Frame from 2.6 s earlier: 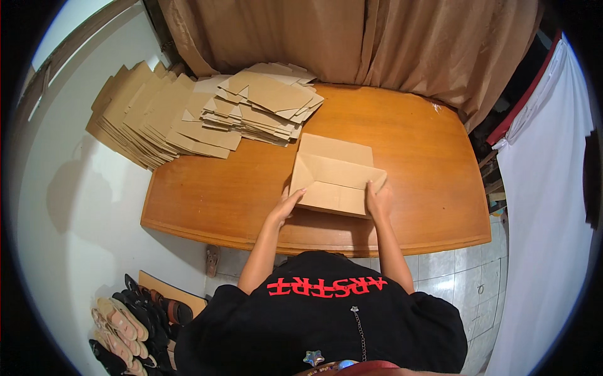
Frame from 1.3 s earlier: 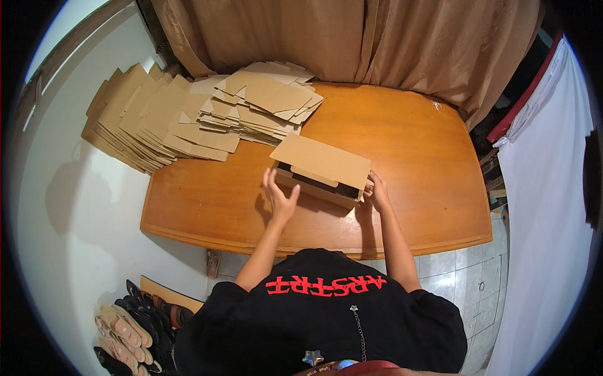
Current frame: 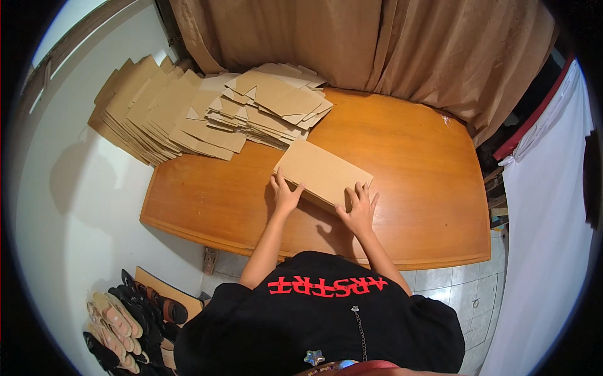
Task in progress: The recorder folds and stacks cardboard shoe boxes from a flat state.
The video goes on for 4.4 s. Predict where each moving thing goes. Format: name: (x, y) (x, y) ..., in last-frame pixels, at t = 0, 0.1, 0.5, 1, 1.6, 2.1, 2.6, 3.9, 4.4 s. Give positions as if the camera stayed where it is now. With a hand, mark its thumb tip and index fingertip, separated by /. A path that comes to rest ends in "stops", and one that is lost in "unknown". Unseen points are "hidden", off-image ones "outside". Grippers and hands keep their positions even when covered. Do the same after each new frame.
brown cardboard shoe box: (322, 175) (321, 176) (298, 185) (249, 184) hidden hidden hidden hidden hidden
left hand: (302, 185)/(278, 167) (298, 184)/(276, 166) (269, 187)/(259, 184) (254, 221)/(233, 206) unknown
right hand: (337, 206)/(348, 191) (338, 205)/(351, 190) (328, 211)/(333, 189) (279, 224)/(282, 198) (105, 49)/(120, 16) unknown

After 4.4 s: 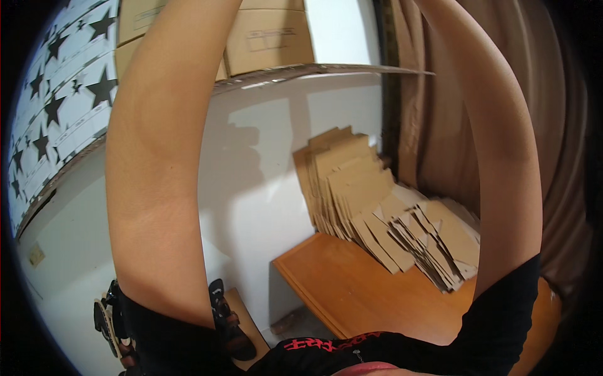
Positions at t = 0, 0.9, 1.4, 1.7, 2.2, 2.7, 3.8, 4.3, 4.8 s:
brown cardboard shoe box: (457, 236) (457, 236) (453, 240) (453, 239) (451, 250) (481, 243) (472, 324) (464, 330) (462, 330)
left hand: outside (461, 247)/(462, 239) (447, 268)/(446, 263) (447, 266)/(444, 262) (447, 265)/(445, 263) (462, 292)/(467, 284) (440, 314)/(450, 301) (423, 315)/(432, 305) (438, 337)/(431, 309)
right hand: outside (479, 269)/(479, 257) (451, 282)/(455, 272) (455, 276)/(456, 273) (445, 287)/(448, 282) (465, 278)/(490, 267) (481, 358)/(485, 352) (472, 361)/(491, 355) (484, 348)/(480, 359)

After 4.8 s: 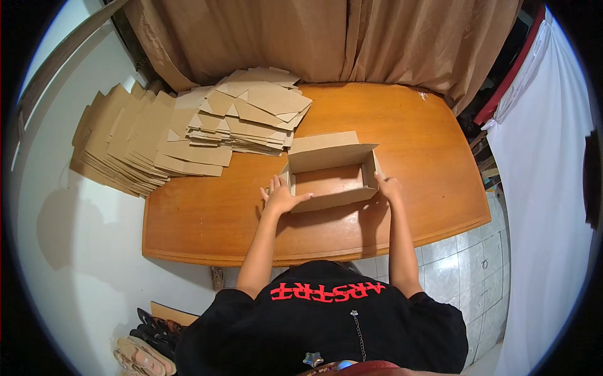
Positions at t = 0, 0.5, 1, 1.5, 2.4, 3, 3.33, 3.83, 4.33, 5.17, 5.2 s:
left hand: (309, 199)/(280, 178) (313, 209)/(283, 175) (317, 203)/(296, 170) (333, 205)/(323, 180) unknown
right hand: (373, 176)/(382, 185) (371, 163)/(379, 143) (366, 187)/(363, 165) (399, 165)/(393, 168) (351, 179)/(364, 153) (345, 178)/(364, 153) (347, 176)/(365, 154) (347, 176)/(364, 154) (347, 177)/(364, 154) (350, 166)/(362, 152) (349, 168)/(362, 153)

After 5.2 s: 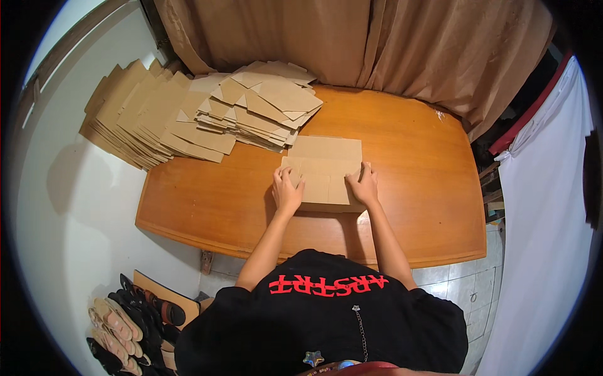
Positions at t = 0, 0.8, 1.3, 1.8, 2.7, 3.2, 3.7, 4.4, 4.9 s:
brown cardboard shoe box: (323, 179) (326, 179) (340, 170) (314, 170) (324, 170) (326, 171) (325, 169) (303, 181) (277, 193)
left hand: (306, 181)/(295, 170) (290, 189)/(276, 190) (314, 186)/(297, 168) (337, 205)/(342, 195) (286, 177)/(271, 163) (301, 178)/(287, 163) (304, 185)/(290, 174) (268, 183)/(256, 182) (288, 224)/(276, 219)
right hand: (349, 176)/(366, 163) (354, 176)/(375, 167) (378, 181)/(394, 177) (357, 171)/(360, 168) (363, 181)/(375, 175) (349, 185)/(365, 165) (344, 197)/(354, 181) (339, 198)/(351, 178) (309, 217)/(310, 194)

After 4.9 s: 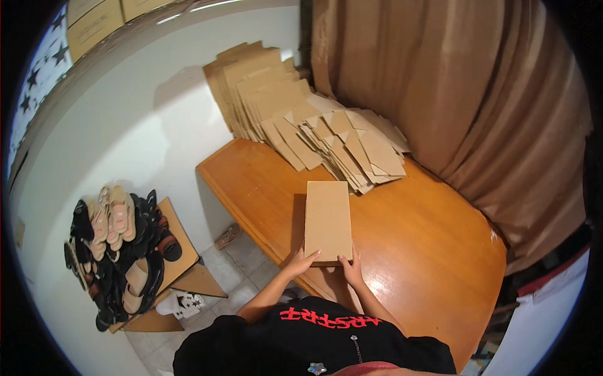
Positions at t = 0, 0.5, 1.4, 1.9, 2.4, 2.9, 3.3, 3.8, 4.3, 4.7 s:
brown cardboard shoe box: (328, 223) (294, 111) outside outside outside outside hidden hidden hidden hidden
brown cardboard shoe box: (376, 147) (376, 147) (376, 147) (376, 147) (376, 147) (376, 147) (376, 147) (376, 147) (384, 159) (387, 161)
left hand: (320, 252)/(312, 242) (286, 170)/(266, 143) (239, 4)/outside (245, 3)/outside (236, 12)/outside (240, 20)/outside (282, 62)/(269, 45) (352, 162)/(349, 152) (361, 190)/(364, 170) (356, 196)/(362, 173)
right hand: (339, 258)/(352, 241) (304, 178)/(333, 144) outside outside outside outside (296, 15)/(317, 6) (369, 138)/(380, 141) (369, 175)/(384, 171) (380, 175)/(387, 172)

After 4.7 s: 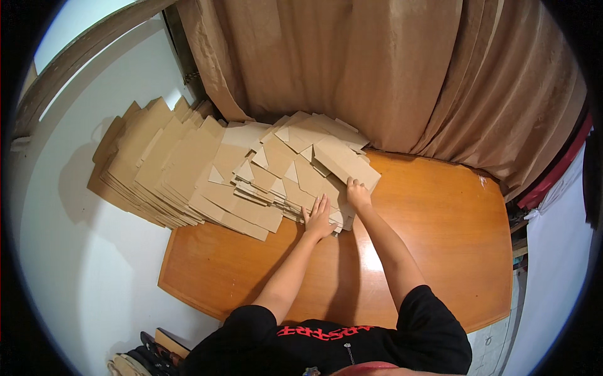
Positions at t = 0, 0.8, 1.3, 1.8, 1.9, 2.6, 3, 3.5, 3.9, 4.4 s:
brown cardboard shoe box: (339, 160) (351, 232) (445, 319) (482, 341) (480, 337) (435, 321) (423, 311) (417, 308) (417, 311) (420, 315)
left hand: (336, 227)/(328, 199) (326, 220)/(327, 221) (359, 244)/(362, 231) (388, 248)/(391, 237) (388, 246)/(392, 236) (390, 287)/(393, 283) (356, 286)/(346, 272) (340, 285)/(338, 265) (337, 280)/(342, 266) (362, 290)/(351, 262)
right hand: (347, 188)/(352, 180) (352, 253)/(352, 245) (403, 245)/(418, 227) (454, 251)/(459, 242) (454, 254)/(455, 247) (428, 276)/(428, 278) (441, 271)/(445, 271) (426, 269)/(439, 254) (423, 274)/(432, 250) (428, 276)/(432, 262)

